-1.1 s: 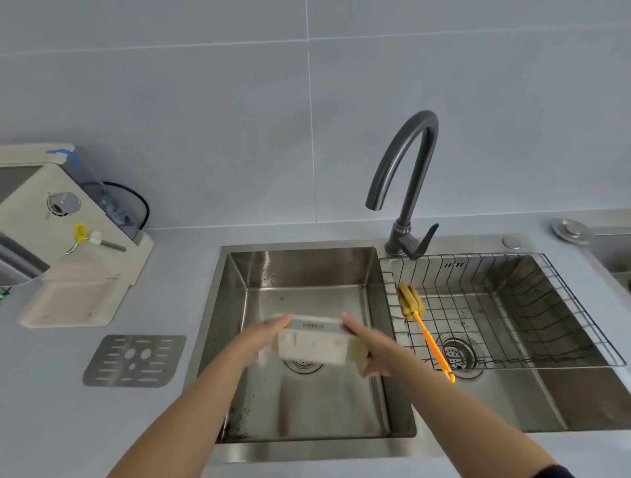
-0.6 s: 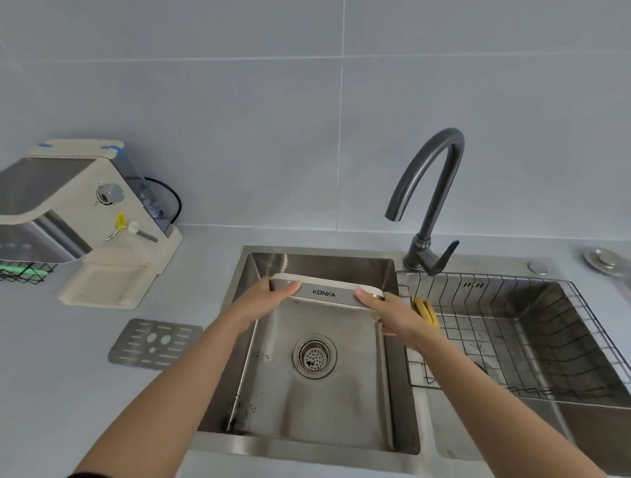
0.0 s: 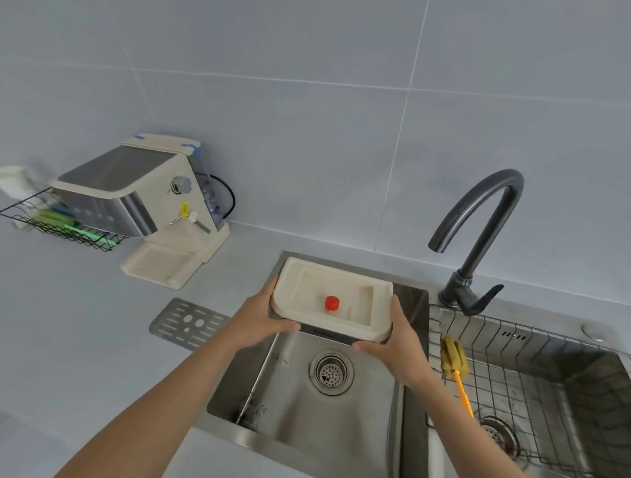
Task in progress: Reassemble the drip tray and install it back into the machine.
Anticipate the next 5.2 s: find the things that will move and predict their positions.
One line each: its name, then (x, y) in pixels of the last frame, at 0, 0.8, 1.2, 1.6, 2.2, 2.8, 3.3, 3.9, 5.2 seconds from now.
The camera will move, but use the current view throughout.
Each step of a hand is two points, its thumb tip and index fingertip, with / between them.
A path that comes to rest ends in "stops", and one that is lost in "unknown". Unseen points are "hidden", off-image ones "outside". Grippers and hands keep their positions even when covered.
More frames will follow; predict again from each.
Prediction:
cream plastic drip tray with red float: (332, 301) (164, 305) (139, 343) (147, 371) stops
slotted metal drip tray grate: (189, 324) (189, 324) (189, 324) (189, 324) (189, 324) (194, 325) (195, 326) (190, 318) (141, 368)
left hand: (303, 326)/(292, 275) (127, 306)/(137, 280) (101, 350)/(110, 318) (93, 382)/(123, 343) (141, 314)/(154, 288) (167, 329)/(195, 297) (173, 327)/(190, 300) (173, 324)/(189, 294) (133, 350)/(127, 333)
right hand: (351, 345)/(371, 294) (156, 334)/(190, 295) (132, 373)/(172, 328) (138, 406)/(197, 358) (190, 342)/(220, 318) (207, 342)/(224, 313) (215, 343)/(232, 312) (198, 340)/(226, 307) (151, 379)/(184, 351)

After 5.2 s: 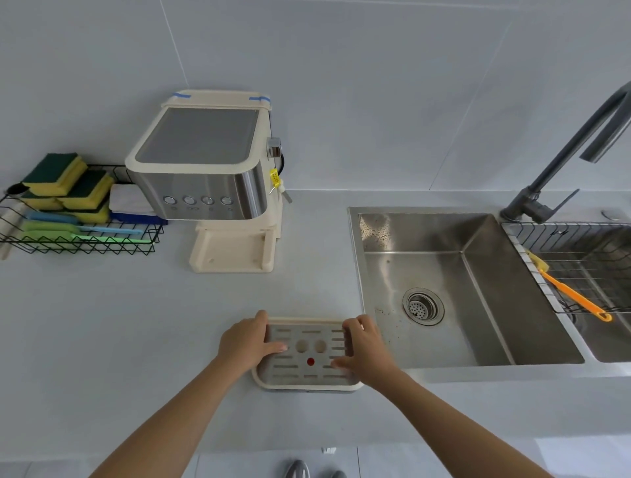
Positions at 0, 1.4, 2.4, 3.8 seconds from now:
cream plastic drip tray with red float: (309, 356) (311, 355) (238, 283) (236, 260)
slotted metal drip tray grate: (310, 354) (313, 353) (230, 274) (225, 247)
left hand: (287, 341)/(265, 327) (290, 388)/(279, 328) (214, 310)/(193, 260) (211, 270)/(204, 241)
right hand: (329, 359)/(340, 324) (329, 396)/(345, 335) (256, 307)/(269, 258) (253, 275)/(267, 248)

